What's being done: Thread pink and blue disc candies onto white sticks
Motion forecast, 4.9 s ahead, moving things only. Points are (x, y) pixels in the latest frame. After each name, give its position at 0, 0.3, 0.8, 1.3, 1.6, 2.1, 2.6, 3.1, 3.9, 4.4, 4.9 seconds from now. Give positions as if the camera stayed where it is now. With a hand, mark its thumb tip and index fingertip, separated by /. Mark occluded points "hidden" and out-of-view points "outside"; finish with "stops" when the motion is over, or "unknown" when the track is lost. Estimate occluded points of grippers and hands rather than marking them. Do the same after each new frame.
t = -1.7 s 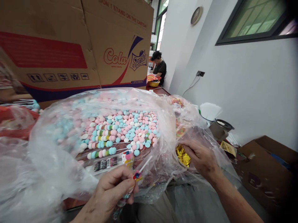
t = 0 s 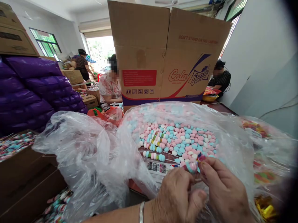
candy skewer with blue end discs: (154, 156) (154, 156) (154, 156) (154, 156) (154, 156) (154, 156) (154, 156) (154, 156) (182, 154) (189, 178) (175, 201)
printed clear candy wrapper: (159, 167) (159, 167) (159, 167) (159, 167) (167, 168) (173, 168) (175, 182) (172, 183) (156, 168) (164, 181) (167, 210)
left hand: (196, 182)/(197, 181) (178, 156)/(189, 181) unknown
right hand: (198, 167)/(195, 171) (192, 171)/(190, 177) (182, 182)/(177, 187) (187, 184)/(184, 192) (190, 191)/(186, 199) (184, 172)/(181, 171) (187, 183)/(185, 190) (182, 164)/(178, 172) (202, 155)/(198, 157) (213, 175)/(206, 175) (188, 183)/(189, 186)

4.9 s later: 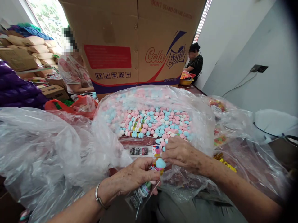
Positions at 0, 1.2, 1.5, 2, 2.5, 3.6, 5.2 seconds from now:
candy skewer with blue end discs: (151, 178) (153, 174) (150, 182) (151, 184) (151, 178) (146, 185) (146, 186)
printed clear candy wrapper: (145, 187) (149, 181) (147, 188) (145, 193) (146, 186) stops
left hand: (165, 178)/(163, 177) (160, 178)/(160, 178) (159, 174)/(161, 168) (159, 209)/(156, 195) (161, 195)/(157, 179) (152, 159)/(156, 176) (164, 166)/(159, 181)
right hand: (164, 159)/(166, 161) (163, 160)/(168, 163) (160, 165)/(164, 169) (163, 166)/(166, 168) (163, 165)/(170, 171) (159, 157)/(157, 157) (168, 165)/(162, 162)

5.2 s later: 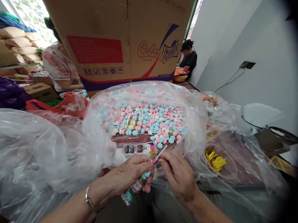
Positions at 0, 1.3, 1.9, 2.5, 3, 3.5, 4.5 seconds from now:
candy skewer with blue end discs: (138, 185) (153, 181) (149, 183) (151, 184) (156, 186) (154, 184) (146, 178)
printed clear candy wrapper: (138, 185) (153, 181) (149, 183) (151, 184) (156, 186) (154, 184) (146, 178)
gold twist tie: hidden hidden hidden (217, 148) (164, 159) (161, 159) hidden
left hand: (157, 163)/(152, 178) (163, 170)/(155, 179) (161, 169)/(154, 177) (162, 165)/(157, 170) (164, 160)/(161, 165) (161, 157)/(156, 162) (163, 165)/(164, 167)
right hand: (161, 161)/(155, 159) (221, 159)/(214, 156) (213, 158)/(210, 159) (216, 146)/(219, 147) (167, 158)/(167, 160) unknown

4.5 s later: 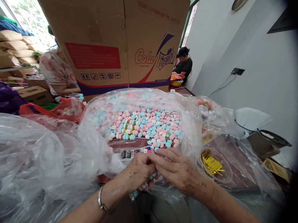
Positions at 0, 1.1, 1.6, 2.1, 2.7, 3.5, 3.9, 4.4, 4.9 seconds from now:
candy skewer with blue end discs: (143, 184) (150, 154) hidden hidden hidden hidden hidden hidden hidden
printed clear candy wrapper: (143, 184) (150, 154) hidden hidden hidden hidden hidden hidden hidden
candy skewer with pink end discs: hidden (124, 130) (124, 130) (124, 130) (124, 130) (124, 130) (124, 130) (127, 130) (148, 147)
printed clear candy wrapper: (132, 154) (132, 154) (132, 154) (132, 154) (139, 152) (142, 166) (137, 165) (128, 158) (129, 159)
left hand: (160, 170)/(162, 172) (142, 150)/(153, 170) unknown
right hand: (161, 172)/(155, 169) (154, 154)/(154, 160) (136, 180)/(135, 186) (152, 176)/(150, 183) (155, 161)/(153, 162) (152, 162)/(152, 168) (147, 135)/(145, 139) (150, 129)/(149, 132) (181, 142)/(176, 142)

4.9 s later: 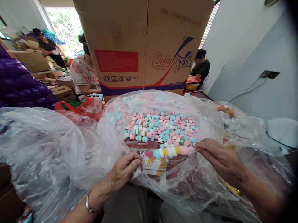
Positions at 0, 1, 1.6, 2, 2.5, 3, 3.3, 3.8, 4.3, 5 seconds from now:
candy skewer with pink end discs: (171, 152) (167, 174) (168, 197) (165, 180) (163, 186) (158, 200) (160, 201) (188, 191) (190, 193) (204, 204)
printed clear candy wrapper: (142, 160) (150, 188) (159, 194) (158, 179) (157, 184) (151, 198) (150, 199) (170, 189) (170, 190) (178, 200)
left hand: (141, 159)/(141, 168) (161, 185)/(162, 190) (172, 170)/(168, 178) (165, 161)/(160, 171) (163, 164)/(160, 172) (169, 174)/(169, 192) (174, 176)/(165, 191) (171, 186)/(177, 191) (179, 181)/(171, 190) (187, 178)/(181, 183)
right hand: (200, 150)/(194, 149) (191, 158)/(184, 158) (173, 167)/(171, 168) (171, 156)/(170, 157) (164, 168)/(165, 169) (170, 170)/(166, 175) (179, 185)/(167, 171) (205, 178)/(199, 179) (236, 181)/(232, 181) (195, 171)/(189, 173)

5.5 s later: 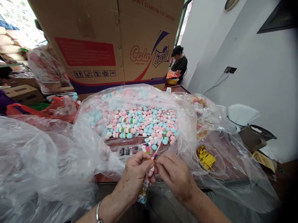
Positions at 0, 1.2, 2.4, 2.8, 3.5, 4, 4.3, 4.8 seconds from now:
candy skewer with pink end discs: (146, 185) (156, 170) hidden hidden hidden hidden hidden hidden
printed clear candy wrapper: (146, 185) (156, 170) hidden hidden hidden hidden hidden hidden
printed clear candy wrapper: (131, 151) (131, 151) (131, 151) (137, 150) (138, 148) (142, 147) (142, 150) (138, 158)
left hand: (156, 161)/(152, 165) (126, 137)/(147, 153) unknown
right hand: (159, 163)/(157, 170) (157, 152)/(155, 151) (151, 167)/(149, 172) (154, 171)/(153, 179) (154, 169)/(152, 176) (149, 146)/(147, 147) (149, 150)/(147, 154) (145, 135)/(145, 144)

